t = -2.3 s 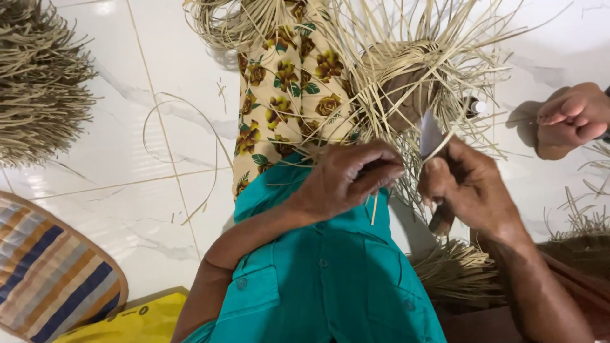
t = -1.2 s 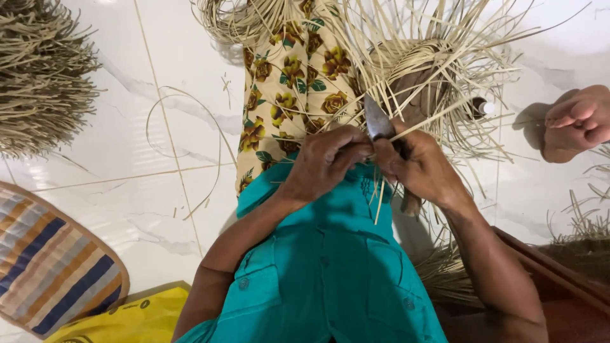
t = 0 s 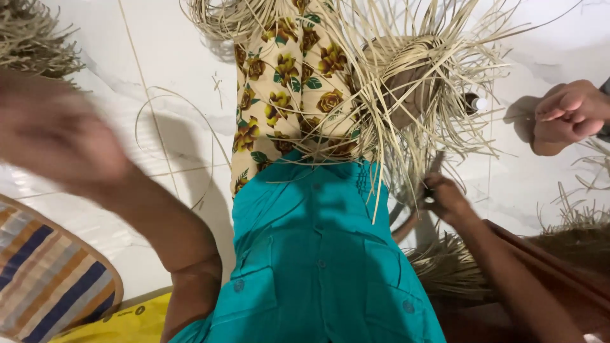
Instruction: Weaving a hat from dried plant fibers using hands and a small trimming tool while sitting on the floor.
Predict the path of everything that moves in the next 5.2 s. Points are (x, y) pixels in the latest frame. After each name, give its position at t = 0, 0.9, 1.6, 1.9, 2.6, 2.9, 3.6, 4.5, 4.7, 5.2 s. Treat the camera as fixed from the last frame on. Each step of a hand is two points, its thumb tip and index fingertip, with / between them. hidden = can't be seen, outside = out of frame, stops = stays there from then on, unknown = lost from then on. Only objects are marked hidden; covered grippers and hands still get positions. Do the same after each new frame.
small trimming knife: (424, 195) (400, 188) stops
partly woven straw hat: (413, 76) (413, 76) (400, 62) (399, 61) (401, 57) (403, 59) (405, 66) (405, 62) (410, 64) (405, 63)
long dried fiber strip: hidden (367, 87) (326, 110) (316, 116) (320, 108) (332, 99) hidden hidden hidden hidden
right hand: (430, 179)/(422, 179) (460, 185)/(453, 190) (357, 100)/(363, 105) (350, 102)/(356, 99) (376, 81)/(377, 83) (378, 80)/(379, 83) (382, 115)/(371, 107) (363, 96)/(360, 89) (359, 76)/(357, 78) (364, 101)/(364, 96)

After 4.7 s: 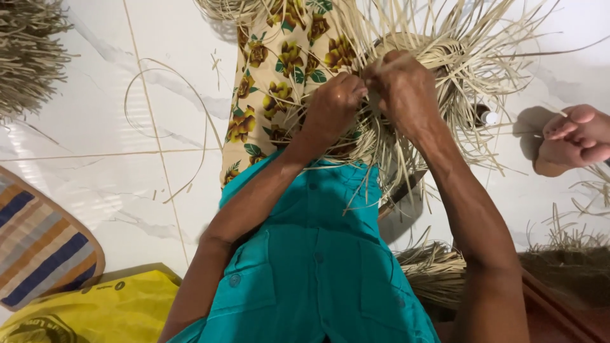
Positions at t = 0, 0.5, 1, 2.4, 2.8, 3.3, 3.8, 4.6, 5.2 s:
partly woven straw hat: (427, 69) (422, 66) (439, 70) (418, 71) (418, 72) (408, 75) (408, 75) (408, 75) (413, 71)
thin curled fiber offcut: hidden hidden hidden hidden hidden (406, 137) (419, 134) (285, 123) (158, 113)
left hand: (364, 87)/(356, 89) (365, 87)/(367, 89) (364, 88)/(356, 93) (367, 82)/(357, 95) (366, 86)/(357, 93) (396, 143)/(392, 142) (410, 153)/(404, 158) (169, 128)/(167, 118) (374, 90)/(352, 89)
right hand: (373, 74)/(370, 77) (375, 101)/(375, 96) (372, 70)/(384, 64) (395, 156)/(402, 153) (441, 196)/(433, 180) (411, 141)/(421, 145) (440, 118)/(455, 138) (550, 130)/(552, 136) (388, 133)/(397, 87)

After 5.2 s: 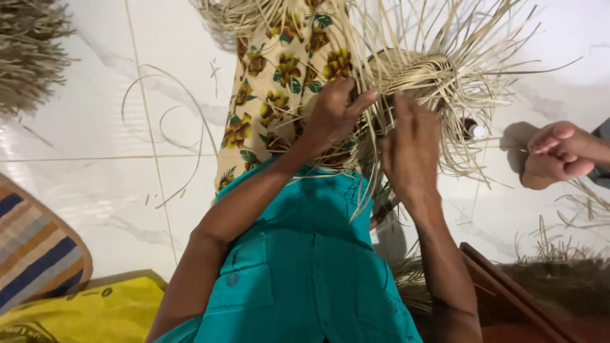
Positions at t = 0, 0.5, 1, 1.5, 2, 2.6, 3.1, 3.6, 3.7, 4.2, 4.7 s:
partly woven straw hat: (415, 81) (418, 74) (417, 70) (417, 69) (413, 79) (423, 72) (427, 68) (430, 69) (431, 68) (431, 69) (428, 84)
left hand: (377, 97)/(354, 96) (389, 81)/(363, 97) (381, 82)/(358, 97) (384, 85)/(371, 98) (384, 88)/(359, 100) (390, 77)/(347, 98) (382, 94)/(373, 90) (381, 88)/(368, 90) (384, 88)/(380, 90) (389, 85)/(391, 51) (389, 83)/(391, 58)
right hand: (388, 139)/(399, 96) (414, 110)/(403, 104) (409, 92)/(411, 98) (425, 75)/(419, 75) outside/(413, 8) (401, 102)/(394, 82) (400, 85)/(395, 81) (396, 85)/(393, 77) (396, 83)/(394, 78) (388, 101)/(378, 106) (320, 127)/(316, 120)

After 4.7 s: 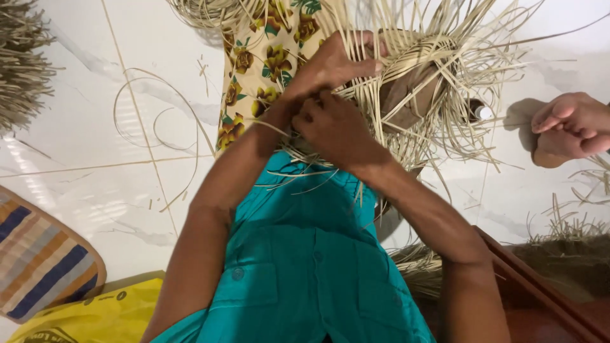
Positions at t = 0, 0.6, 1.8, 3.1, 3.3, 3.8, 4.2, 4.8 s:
partly woven straw hat: (417, 72) (414, 72) (412, 69) (397, 61) (402, 53) (409, 54) (410, 56) (414, 57)
left hand: (377, 74)/(377, 48) (364, 86)/(365, 27) (347, 86)/(343, 88) (347, 84)/(347, 91) (348, 84)/(347, 95) (348, 83)/(348, 82) (343, 84)/(348, 84) (345, 82)/(341, 93)
right hand: (308, 126)/(303, 119) (305, 138)/(302, 129) (330, 139)/(314, 129) (383, 82)/(384, 62) (366, 84)/(362, 79) (362, 88)/(357, 73) (362, 80)/(363, 77) (358, 84)/(365, 83)

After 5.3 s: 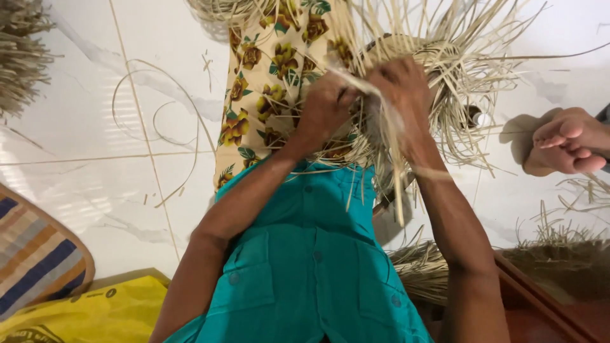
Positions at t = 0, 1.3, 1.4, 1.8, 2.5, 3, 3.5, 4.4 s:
partly woven straw hat: (427, 65) (419, 61) (429, 71) (432, 71) (418, 67) (430, 75) (427, 73) (438, 76)
left hand: (359, 89)/(360, 86) (364, 89)/(362, 97) (365, 89)/(361, 99) (364, 90)/(357, 99) (369, 86)/(362, 97) (367, 87)/(352, 99) (373, 90)/(356, 96) (372, 95)/(375, 92)
right hand: (366, 75)/(376, 84) (386, 94)/(382, 91) (376, 65)/(385, 71) (368, 68)/(373, 69) (377, 106)/(375, 103) (378, 75)/(383, 67) (369, 77)/(377, 76) (385, 73)/(394, 76)

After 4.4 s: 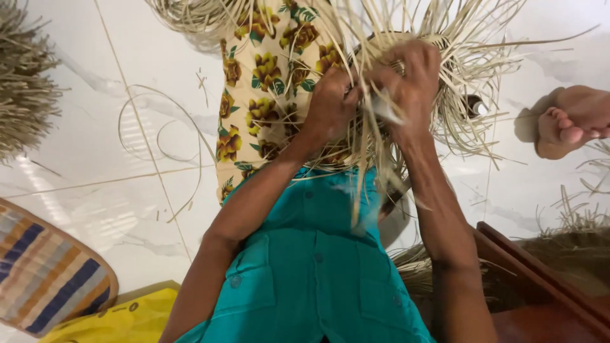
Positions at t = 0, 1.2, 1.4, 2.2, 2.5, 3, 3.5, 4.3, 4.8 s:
partly woven straw hat: (419, 65) (414, 68) (413, 66) (412, 67) (411, 70) (411, 68) (403, 59) (406, 65) (405, 68)
left hand: (357, 91)/(359, 88) (367, 90)/(375, 84) (370, 89)/(377, 81) (374, 78)/(362, 95) (376, 78)/(372, 73) (377, 83)/(371, 88) (370, 78)/(353, 95) (373, 78)/(365, 83) (371, 76)/(358, 89)
right hand: (365, 69)/(374, 70) (361, 66)/(359, 60) (395, 61)/(372, 56) (366, 122)/(372, 109) (368, 153)/(359, 147) (365, 173)/(358, 171) (395, 80)/(393, 76) (417, 85)/(417, 76) (421, 97)/(426, 95)

